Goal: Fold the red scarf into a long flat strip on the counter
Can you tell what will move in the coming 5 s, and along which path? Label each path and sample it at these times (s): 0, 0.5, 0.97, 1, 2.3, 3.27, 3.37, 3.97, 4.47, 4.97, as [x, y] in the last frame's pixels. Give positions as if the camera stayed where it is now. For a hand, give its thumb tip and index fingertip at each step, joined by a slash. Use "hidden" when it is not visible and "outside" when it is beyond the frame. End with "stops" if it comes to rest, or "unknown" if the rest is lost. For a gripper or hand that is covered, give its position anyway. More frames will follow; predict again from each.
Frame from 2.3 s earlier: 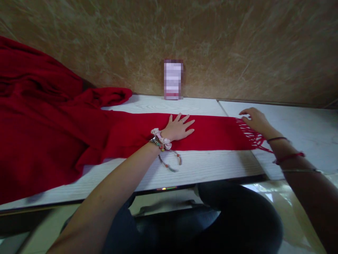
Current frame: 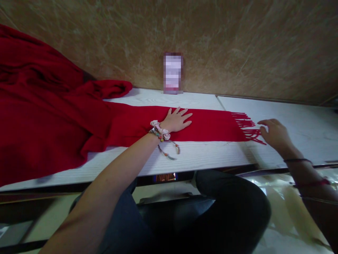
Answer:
right hand: [258, 128]/[253, 125] [260, 130]/[255, 129] [259, 133]/[255, 132] [259, 131]/[254, 130] [246, 120]/[242, 117] [237, 124]/[234, 119] unknown

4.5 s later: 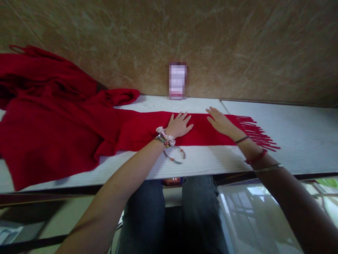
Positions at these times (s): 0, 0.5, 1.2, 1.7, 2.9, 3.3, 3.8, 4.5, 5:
left hand: [193, 125]/[191, 116] [193, 125]/[191, 117] [192, 124]/[190, 116] [187, 124]/[183, 115] [169, 143]/[176, 137] [169, 135]/[175, 132] [169, 134]/[170, 133] stops
right hand: [208, 119]/[205, 111] [229, 120]/[229, 114] [206, 119]/[204, 113] [204, 119]/[201, 109] [199, 138]/[185, 135] [200, 133]/[191, 132] [197, 135]/[193, 134] [196, 135]/[195, 136] [196, 136]/[195, 137]

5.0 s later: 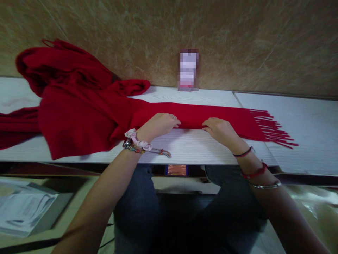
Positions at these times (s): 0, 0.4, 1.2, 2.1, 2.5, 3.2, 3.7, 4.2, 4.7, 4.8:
left hand: [175, 125]/[178, 125] [180, 130]/[184, 131] [191, 128]/[195, 123] [184, 124]/[178, 114] [187, 128]/[185, 117] [186, 127]/[183, 116] [188, 129]/[194, 122] [185, 126]/[182, 117] [187, 131]/[187, 119] [187, 131]/[186, 118]
right hand: [204, 127]/[202, 128] [205, 131]/[200, 134] [204, 132]/[198, 133] [204, 132]/[199, 134] [206, 132]/[201, 135] [206, 131]/[203, 132] [205, 132]/[201, 128] [206, 129]/[203, 119] [210, 126]/[206, 118] [219, 121]/[218, 114]

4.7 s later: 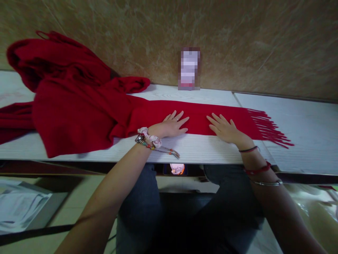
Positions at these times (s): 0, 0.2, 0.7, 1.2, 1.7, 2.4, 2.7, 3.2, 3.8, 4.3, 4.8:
right hand: [210, 126]/[206, 118] [219, 121]/[218, 114] [205, 119]/[201, 112] [236, 114]/[235, 107] [203, 117]/[198, 110] [218, 114]/[215, 106] [217, 115]/[214, 108] [228, 114]/[224, 107] [230, 114]/[227, 108] [203, 119]/[199, 111] [209, 116]/[207, 108]

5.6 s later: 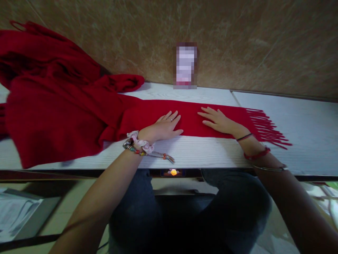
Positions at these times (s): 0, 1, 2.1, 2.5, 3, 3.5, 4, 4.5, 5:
left hand: [183, 131]/[180, 116] [182, 120]/[174, 111] [185, 113]/[184, 104] [186, 114]/[184, 105] [187, 113]/[185, 105] [190, 114]/[187, 107] [205, 130]/[206, 124] [206, 135]/[209, 131] [209, 138]/[212, 127]
right hand: [203, 121]/[197, 112] [235, 113]/[232, 107] [240, 110]/[240, 104] [207, 113]/[204, 106] [230, 111]/[228, 103] [239, 123]/[234, 115] [247, 134]/[240, 131] [260, 135]/[248, 130] [265, 131]/[256, 130]

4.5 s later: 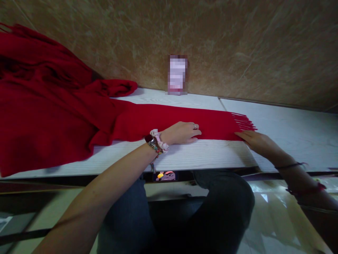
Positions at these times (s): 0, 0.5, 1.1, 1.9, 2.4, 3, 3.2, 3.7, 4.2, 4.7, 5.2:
left hand: [197, 139]/[199, 135] [199, 141]/[202, 131] [197, 139]/[200, 129] [193, 134]/[201, 134] [193, 131]/[198, 131] [194, 132]/[197, 133] [193, 132]/[196, 133] [194, 133]/[196, 135] [190, 135]/[199, 137] [218, 138]/[218, 137] [224, 136]/[233, 137]
right hand: [244, 139]/[234, 134] [247, 135]/[240, 134] [246, 142]/[243, 143] [244, 145]/[240, 142] [240, 143]/[238, 138] [242, 137]/[239, 136] [241, 137]/[241, 139] [245, 140]/[239, 140] stops

